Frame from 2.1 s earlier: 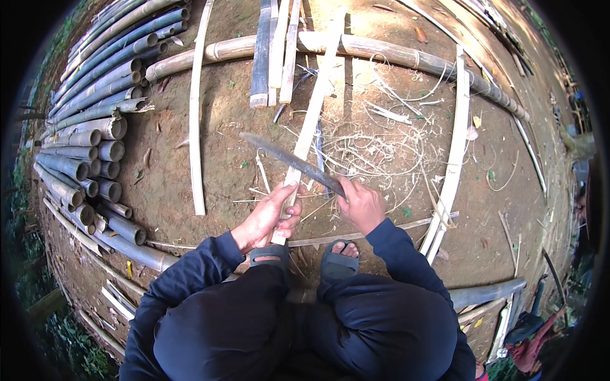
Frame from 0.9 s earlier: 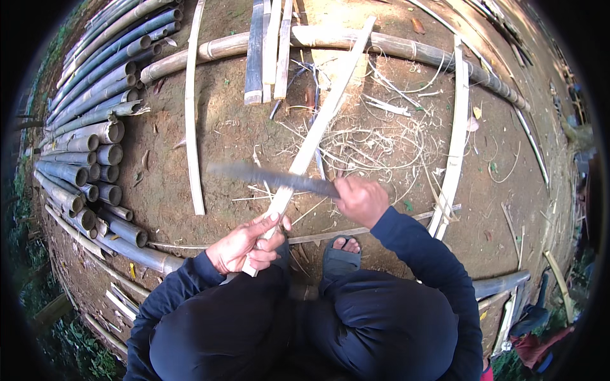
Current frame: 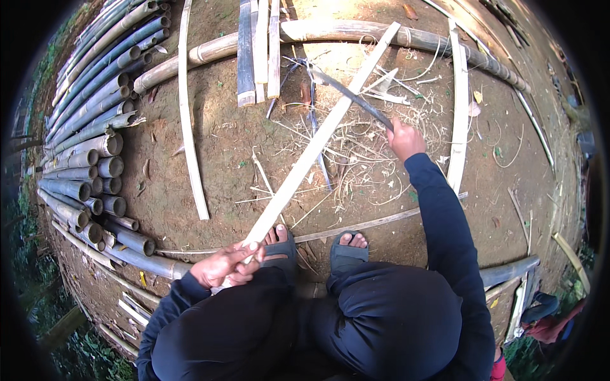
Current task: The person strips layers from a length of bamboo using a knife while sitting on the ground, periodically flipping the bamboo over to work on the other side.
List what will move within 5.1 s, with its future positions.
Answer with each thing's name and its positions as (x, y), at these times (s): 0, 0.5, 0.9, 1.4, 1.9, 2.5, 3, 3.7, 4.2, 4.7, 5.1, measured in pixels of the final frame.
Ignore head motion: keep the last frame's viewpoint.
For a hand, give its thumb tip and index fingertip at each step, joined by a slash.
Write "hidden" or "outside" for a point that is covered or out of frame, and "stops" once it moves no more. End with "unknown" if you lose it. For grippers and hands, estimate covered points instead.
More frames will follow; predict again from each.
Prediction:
long flat bamboo strip: (313, 152) (308, 142) (329, 161) (324, 157) (327, 164) (319, 164) (309, 138) (261, 50) (314, 45) (319, 51) (319, 49)
large dark-bladed knife: (360, 102) (370, 90) (385, 94) (376, 121) (392, 113) (391, 108) (291, 110) (311, 38) (366, 126) (363, 122) (418, 106)
left hand: (253, 245)/(260, 259) (242, 248)/(249, 263) (235, 272)/(238, 284) (227, 270)/(228, 283) (228, 286)/(237, 285) (223, 275)/(227, 285) (155, 282)/(164, 289) (258, 219)/(242, 225) (278, 237)/(263, 239) (285, 241)/(271, 239) (280, 235)/(267, 232)
right hand: (380, 134)/(383, 135) (384, 121)/(389, 121) (400, 119)/(404, 120) (391, 151)/(396, 149) (400, 144)/(407, 146) (399, 134)/(404, 139) (330, 133)/(322, 106) (316, 89)/(318, 81) (374, 163)/(364, 174) (373, 150)/(363, 163) (389, 148)/(372, 159)

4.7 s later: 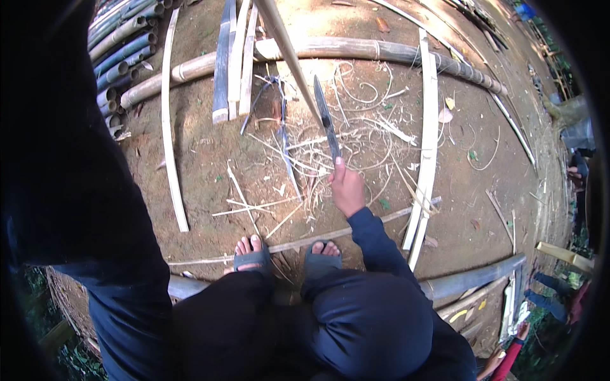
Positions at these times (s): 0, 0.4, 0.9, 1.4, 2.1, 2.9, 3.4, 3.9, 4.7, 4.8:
long flat bamboo strip: (294, 65) (294, 63) (293, 67) (296, 70) hidden hidden hidden hidden (245, 103) (238, 103)
large dark-bladed knife: (330, 131) (378, 111) (387, 113) (419, 121) (327, 137) (329, 138) (333, 139) (337, 157) stops
right hand: (339, 157)/(332, 170) (350, 153)/(336, 165) (350, 156)/(336, 161) (346, 147)/(338, 160) (333, 153)/(337, 168) (334, 161)/(334, 181) (338, 172)/(341, 192) (342, 176)/(342, 196) (346, 190)/(345, 206) (345, 188)/(344, 204)

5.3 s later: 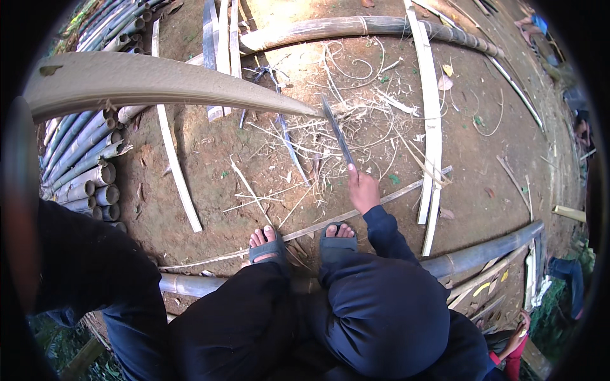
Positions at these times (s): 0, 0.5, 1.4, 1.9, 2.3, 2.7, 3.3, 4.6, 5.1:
long flat bamboo strip: (236, 93) (233, 105) (234, 97) (214, 112) (161, 159) (114, 261) (124, 177) (125, 253) (125, 253)
large dark-bladed knife: (340, 139) (347, 121) (340, 151) (352, 153) (272, 153) (207, 190) (145, 275) (243, 154) (217, 195)
left hand: (274, 238)/(265, 228) (272, 240)/(265, 233) (260, 237)/(254, 233) unknown
right hand: (350, 166)/(353, 185) (357, 158)/(355, 174) (349, 175)/(354, 191) (358, 177)/(360, 191) (293, 182)/(298, 177) (284, 230)/(291, 209) (200, 290)/(192, 257) (270, 195)/(286, 199) (266, 197)/(280, 191)

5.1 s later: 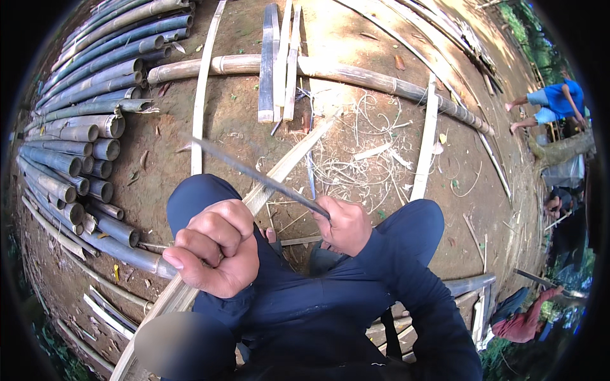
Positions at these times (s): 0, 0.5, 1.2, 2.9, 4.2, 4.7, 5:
long flat bamboo strip: (257, 198) (275, 176) (271, 176) (295, 159) (295, 157) (281, 162) (286, 163)
large dark-bladed knife: (272, 183) (335, 134) (329, 139) (352, 119) (344, 125) (347, 134) (283, 188)
left hand: (162, 251)/(213, 259) (152, 227)/(202, 244) (148, 231)/(197, 244) (165, 249)/(205, 267) (159, 251)/(199, 267) (110, 275)/(165, 262) (119, 288)/(179, 278)
right hand: (319, 197)/(326, 196) (337, 161)/(344, 165) (338, 159)/(345, 160) (357, 133)/(364, 142) (361, 141)/(364, 146) (352, 154)/(353, 157) (322, 199)/(322, 189)

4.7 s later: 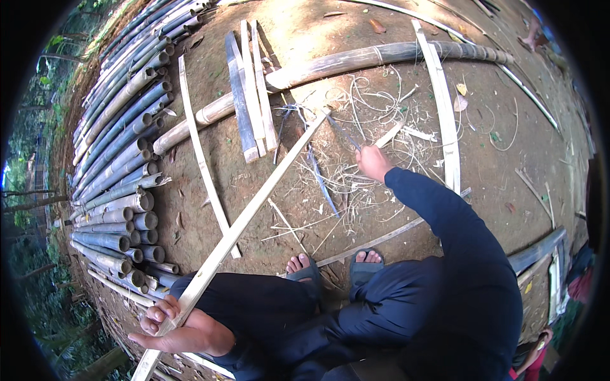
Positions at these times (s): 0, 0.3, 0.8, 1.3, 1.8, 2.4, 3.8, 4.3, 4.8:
long flat bamboo strip: (243, 221) (246, 222) (243, 241) (238, 243) (230, 241) (196, 278) (198, 277) (225, 252) (249, 229)
large dark-bladed knife: (345, 136) (278, 230) (275, 251) (314, 181) (323, 157) (332, 163) (341, 136) (317, 167) (339, 148)
left hand: (132, 339)/(160, 329) (136, 346)/(171, 338) (130, 367)/(158, 354) (135, 349)/(161, 340) (137, 342)/(158, 334) (141, 346)/(157, 334) (141, 348)/(155, 336) (139, 343)/(158, 334) (133, 340)/(161, 339)
right hand: (358, 156)/(361, 158) (322, 228)/(319, 216) (318, 260)/(320, 241) (335, 202)/(343, 201) (345, 178)/(357, 180) (354, 175)/(363, 180) (358, 158)/(369, 168) (339, 183)/(350, 183) (353, 168)/(362, 174)

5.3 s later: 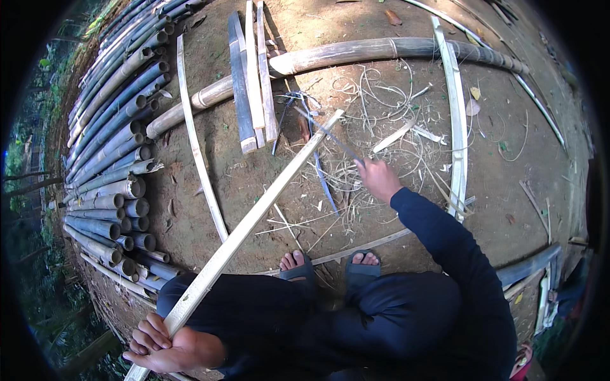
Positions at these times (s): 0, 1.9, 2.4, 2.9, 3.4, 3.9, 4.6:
long flat bamboo strip: (248, 224) (199, 190) (187, 183) (337, 130) (338, 152) (350, 152) (335, 144)
large dark-bladed knife: (337, 142) (374, 179) (374, 179) (374, 179) (374, 179) (374, 179) (372, 162)
right hand: (360, 162)/(369, 168) (316, 185)/(324, 148) (300, 227)/(302, 243) (341, 148)/(322, 154) (333, 158)/(339, 159) (345, 148)/(346, 144) (390, 189)/(398, 175)

